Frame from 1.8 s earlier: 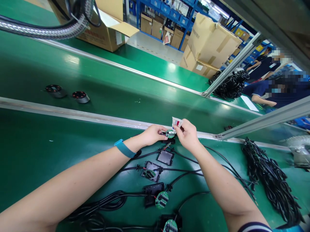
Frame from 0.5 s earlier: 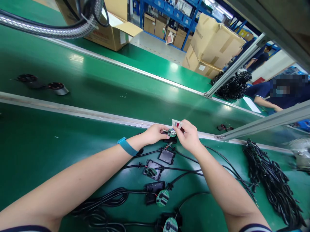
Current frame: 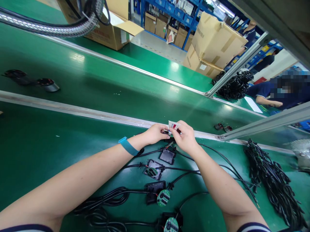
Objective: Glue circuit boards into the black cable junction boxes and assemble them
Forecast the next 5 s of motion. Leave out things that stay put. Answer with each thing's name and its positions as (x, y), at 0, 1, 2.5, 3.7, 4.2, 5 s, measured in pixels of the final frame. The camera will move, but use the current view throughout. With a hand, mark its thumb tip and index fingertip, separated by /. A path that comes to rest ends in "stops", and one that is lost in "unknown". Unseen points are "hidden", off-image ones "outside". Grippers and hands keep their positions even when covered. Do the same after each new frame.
white and red glue tube: (174, 127) (209, 135) (183, 140) (175, 147) (179, 145) (208, 166)
black cable junction box with circuit board: (168, 156) (170, 157) (172, 156) (171, 159) (172, 158) (166, 162)
left hand: (171, 138)/(173, 134) (175, 152)/(167, 151) (167, 151)/(170, 148) (167, 151)/(170, 150) (167, 151)/(170, 149) (149, 170)/(154, 166)
right hand: (171, 128)/(173, 133) (199, 136)/(196, 137) (180, 142)/(182, 147) (174, 149)/(176, 155) (178, 147)/(180, 153) (195, 166)/(194, 167)

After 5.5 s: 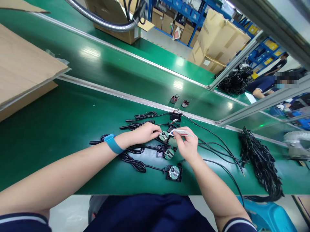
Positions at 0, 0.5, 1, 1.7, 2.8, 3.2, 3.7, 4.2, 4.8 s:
white and red glue tube: (180, 132) (173, 132) (174, 131) (176, 131) (173, 131) (174, 133) (199, 144) (186, 160) (183, 164)
left hand: (159, 133)/(161, 136) (161, 132)/(160, 136) (161, 133)/(160, 136) (161, 132)/(159, 135) (161, 132)/(159, 136) (162, 132)/(159, 135) (159, 133)/(159, 130) (156, 141)/(155, 138) (156, 149)/(157, 150)
right hand: (176, 133)/(174, 134) (170, 132)/(167, 132) (171, 130)/(168, 132) (172, 132)/(169, 133) (169, 131)/(166, 132) (171, 134)/(167, 134) (189, 143)/(187, 142) (181, 157)/(178, 158) (178, 161)/(174, 159)

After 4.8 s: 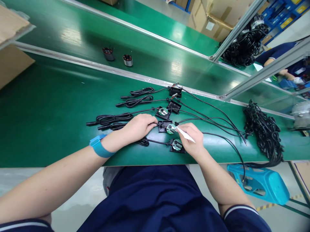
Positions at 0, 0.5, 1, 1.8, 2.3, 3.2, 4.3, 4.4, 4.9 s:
white and red glue tube: (186, 135) (186, 137) (178, 137) (187, 140) (189, 142) (194, 151) (189, 156) (189, 156) (194, 157)
left hand: (156, 124)/(158, 125) (156, 123)/(158, 125) (156, 123)/(158, 125) (157, 124)/(157, 125) (157, 124)/(157, 125) (165, 154)/(174, 149) stops
right hand: (180, 132)/(176, 131) (180, 134)/(176, 132) (175, 134)/(171, 132) (181, 137)/(176, 134) (181, 136)/(178, 134) (186, 145)/(181, 145) (182, 149)/(175, 148) (182, 149)/(176, 148) (186, 151)/(181, 149)

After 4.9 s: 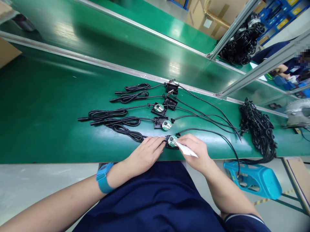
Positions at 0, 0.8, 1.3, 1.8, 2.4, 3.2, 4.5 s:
white and red glue tube: (186, 150) (204, 143) (182, 136) (219, 118) (218, 100) (226, 102) (226, 102)
left hand: (160, 150)/(167, 145) (161, 151)/(168, 144) (160, 151)/(167, 144) (160, 149)/(168, 144) (161, 147)/(170, 139) (175, 144)/(174, 144) (167, 148)/(163, 147)
right hand: (181, 147)/(175, 145) (194, 142)/(192, 142) (177, 133)/(172, 130) (214, 113)/(213, 114) (223, 98)/(220, 100) (186, 149)/(190, 158) (178, 152)/(186, 160)

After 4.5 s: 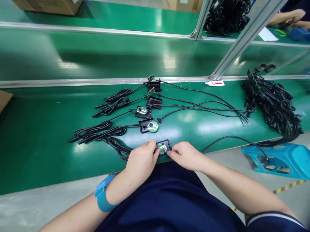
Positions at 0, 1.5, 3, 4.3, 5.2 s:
left hand: (158, 150)/(154, 150) (159, 149)/(159, 145) (158, 148)/(159, 145) (158, 148)/(159, 144) (156, 148)/(149, 159)
right hand: (168, 152)/(178, 160) (168, 153)/(173, 157) (169, 151)/(173, 156) (169, 148)/(171, 143) (164, 152)/(168, 142)

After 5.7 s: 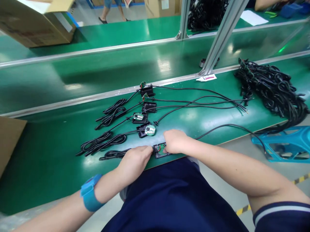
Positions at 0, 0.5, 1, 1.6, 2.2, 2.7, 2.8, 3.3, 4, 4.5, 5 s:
left hand: (151, 152)/(151, 158) (157, 153)/(152, 155) (158, 152)/(152, 152) (155, 151)/(149, 154) (134, 134)/(137, 132) (129, 136)/(136, 130) (133, 135)/(136, 129) (142, 131)/(137, 131) (142, 131)/(138, 127) stops
right hand: (164, 153)/(166, 143) (164, 153)/(166, 143) (161, 153)/(167, 143) (159, 149)/(166, 142) (158, 123)/(157, 125) (154, 134)/(159, 139) (153, 134)/(158, 139) (152, 134)/(156, 139) (155, 135)/(152, 134) (150, 126)/(156, 130) (151, 128)/(157, 132)

